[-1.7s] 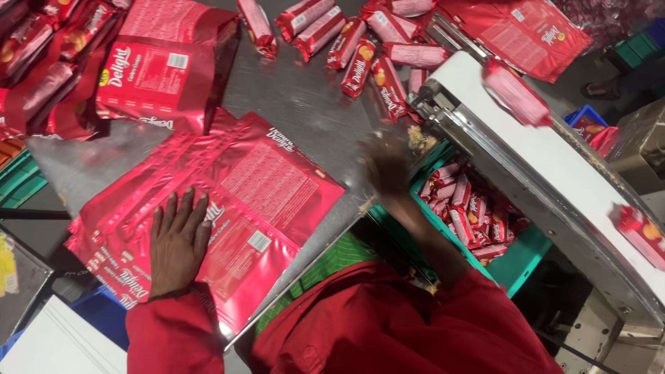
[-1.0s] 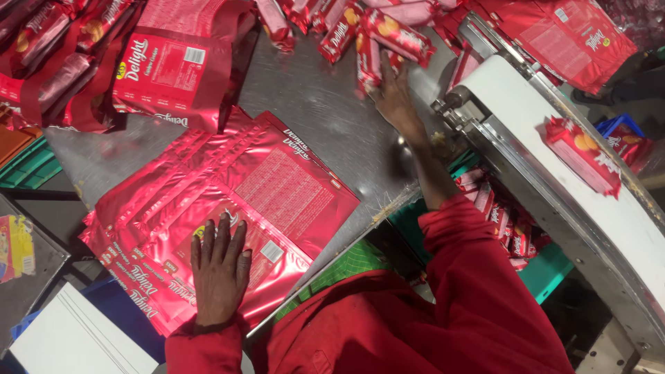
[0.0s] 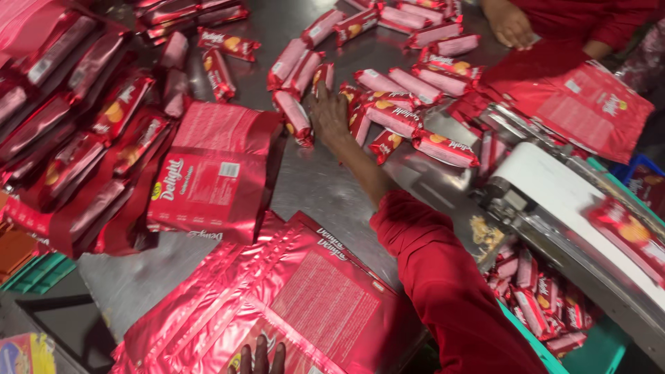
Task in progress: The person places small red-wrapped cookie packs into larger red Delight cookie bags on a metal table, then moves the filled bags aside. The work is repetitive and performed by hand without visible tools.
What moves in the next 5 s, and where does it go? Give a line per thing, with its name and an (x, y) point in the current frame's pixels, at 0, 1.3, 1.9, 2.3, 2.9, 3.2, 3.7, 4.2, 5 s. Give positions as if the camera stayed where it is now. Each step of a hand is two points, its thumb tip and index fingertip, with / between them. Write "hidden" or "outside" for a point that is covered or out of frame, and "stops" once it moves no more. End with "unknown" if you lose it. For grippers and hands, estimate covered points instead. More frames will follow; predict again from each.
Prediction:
large red Delight bag: (306, 312) (306, 312) (306, 312) (306, 312) (306, 312) (306, 312) (287, 311) (270, 339) (271, 331)
small red cookie pack: (323, 81) (411, 229) (430, 363) (447, 313) hidden hidden hidden hidden hidden
left hand: (291, 364)/(279, 339) (293, 365)/(284, 334) outside/(388, 341) (407, 298)/(407, 294) outside/(312, 356) (334, 352)/(340, 334) (310, 318)/(309, 318) outside outside
right hand: (314, 112)/(314, 96) (454, 254)/(480, 208) (465, 358)/(443, 303) (478, 321)/(487, 270) (412, 298)/(401, 274) (385, 258)/(376, 230) (381, 294)/(370, 269) (326, 329)/(316, 325) (631, 255)/(654, 228)

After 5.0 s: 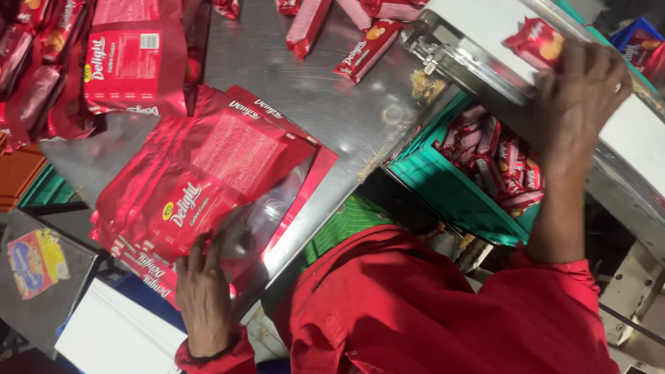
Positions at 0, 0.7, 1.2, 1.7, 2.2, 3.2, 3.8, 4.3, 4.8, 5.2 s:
large red Delight bag: (218, 182) (216, 177) (194, 180) (250, 167) (211, 179) (224, 161) (214, 167) (208, 180) (206, 181) (208, 174)
pair of red cookie packs: (545, 47) (586, 87) (369, 103) hidden hidden hidden hidden hidden hidden hidden
small red cookie pack: hidden hidden hidden hidden hidden hidden outside outside (447, 14) (323, 32)
left hand: (210, 271)/(215, 237) (244, 262)/(224, 229) (254, 239)/(226, 200) (299, 235)/(296, 196) (220, 244)/(196, 193) (211, 248)/(201, 194) (235, 255)/(241, 234) (237, 252)/(239, 235) (237, 251)/(237, 240) (230, 226)/(227, 214)
right hand: (543, 82)/(564, 47) (551, 98)/(596, 71) (398, 118)/(406, 119) (268, 174)/(262, 161) (276, 176)/(265, 167) (225, 196)/(207, 184) (252, 151)/(240, 131) (330, 227)/(314, 203) (446, 35)/outside (322, 68)/(334, 20)

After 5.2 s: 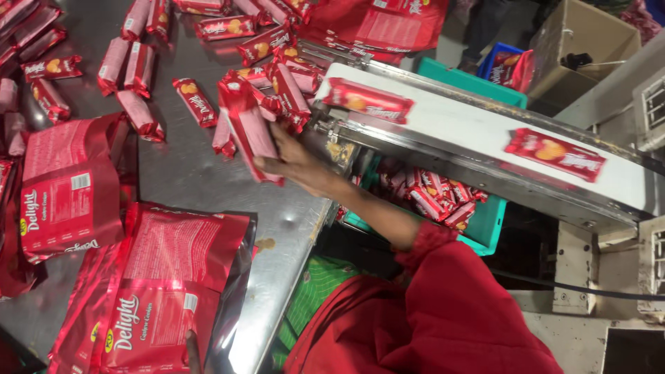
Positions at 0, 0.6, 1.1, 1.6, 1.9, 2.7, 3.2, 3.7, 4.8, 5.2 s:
large red Delight bag: (171, 286) (177, 282) (169, 279) (183, 268) (184, 258) (159, 286) (181, 267) (183, 294) (161, 298) (162, 304)
small red cookie pack: (249, 130) (181, 182) stops
pair of red cookie packs: (369, 101) (423, 107) (298, 161) (259, 250) (241, 293) (227, 287) hidden hidden hidden hidden
small red cookie pack: hidden hidden hidden (224, 192) (224, 192) (224, 192) (224, 192) (224, 192) (195, 201) (207, 319)
left hand: (207, 333)/(200, 321) (208, 322)/(193, 307) (222, 338)/(188, 321) (245, 330)/(233, 307) (248, 321)/(225, 297) (207, 341)/(168, 312) (220, 361)/(215, 335) outside/(225, 359) outside/(186, 362) outside/(187, 369)
right hand: (257, 157)/(256, 119) (398, 121)/(407, 96) (322, 187)/(310, 167) (195, 270)/(189, 253) (217, 253)/(210, 236) (240, 294)/(215, 273) (244, 277)/(234, 268) (264, 264)/(251, 249) (233, 195)/(216, 164) (224, 300)/(200, 293)

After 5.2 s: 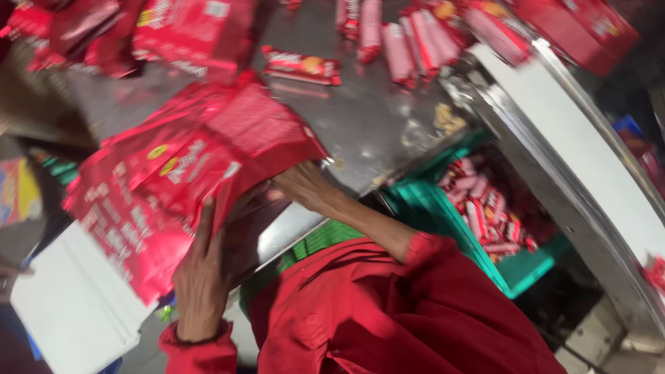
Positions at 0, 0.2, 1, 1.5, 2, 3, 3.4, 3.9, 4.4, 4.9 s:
small red cookie pack: hidden outside outside (476, 40) (350, 150) hidden hidden hidden hidden hidden
small red cookie pack: hidden hidden hidden hidden hidden (627, 187) (552, 118) (258, 231) hidden hidden
left hand: (226, 262)/(221, 224) (230, 267)/(229, 224) (257, 241)/(262, 215) (223, 258)/(231, 218) (231, 233)/(215, 194) (224, 268)/(234, 240) (227, 268)/(231, 235) (232, 256)/(234, 225) (236, 272)/(237, 241) (238, 257)/(241, 243)
right hand: (272, 191)/(259, 173) (284, 173)/(275, 154) (304, 148)/(298, 128) (484, 62)/(508, 20) (322, 182)/(317, 141) (472, 130)/(473, 122) (532, 144)/(563, 110) (289, 220)/(263, 210) (379, 144)/(377, 125) (375, 68)/(368, 41)

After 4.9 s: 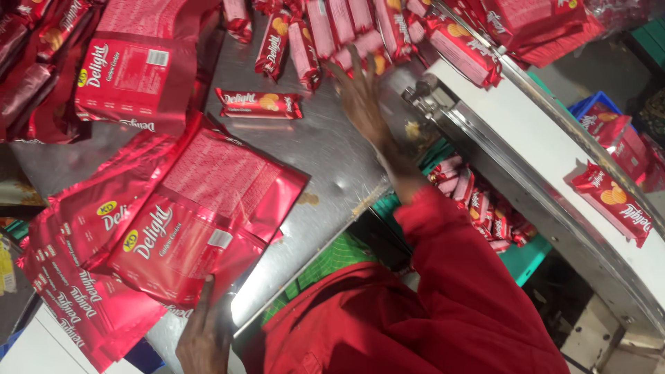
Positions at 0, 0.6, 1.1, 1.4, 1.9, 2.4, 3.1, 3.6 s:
large red Delight bag: (203, 218) (213, 204) (216, 193) (211, 192) (224, 187) (238, 192) (156, 35) hidden
small red cookie pack: (359, 57) (323, 117) (313, 221) (257, 262) hidden hidden hidden hidden
left hand: (225, 307)/(226, 292) (230, 309)/(230, 290) (230, 301)/(208, 271) (230, 303)/(229, 263) (247, 294)/(240, 263) (132, 300)/(94, 288) (147, 298)/(103, 282) (237, 265)/(252, 242)
right hand: (341, 86)/(330, 61) (334, 130)/(308, 108) (297, 237)/(275, 215) (263, 249)/(244, 243) (284, 228)/(274, 209) (261, 206)/(231, 184) (204, 56)/(158, 30) (342, 179)/(333, 172)

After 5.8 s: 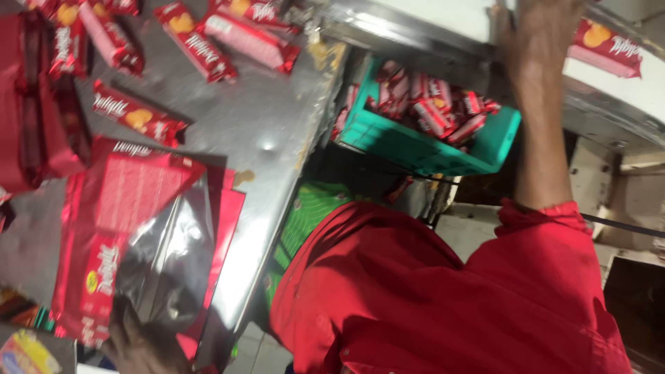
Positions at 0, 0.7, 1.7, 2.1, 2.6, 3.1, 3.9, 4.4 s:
large red Delight bag: (140, 234) (139, 233) (103, 262) (156, 219) (112, 237) (100, 244) (23, 295) (36, 280)
pair of red cookie packs: (603, 47) (504, 25) (274, 210) hidden hidden hidden hidden hidden
small red cookie pack: hidden hidden (189, 37) (189, 37) (189, 37) (189, 37) (201, 172) hidden
left hand: (138, 330)/(124, 303) (153, 311)/(130, 290) (240, 269)/(195, 238) (243, 263)/(204, 229) (194, 276)/(136, 244) (188, 321)/(176, 294) (163, 310)/(99, 289) (156, 314)/(109, 292)
right hand: (506, 17)/outside (498, 45)/(532, 1) (247, 222)/(236, 202) (199, 193)/(191, 175) (192, 234)/(179, 217) (233, 70)/(227, 65) (226, 172)/(200, 155) (196, 191)/(147, 179)

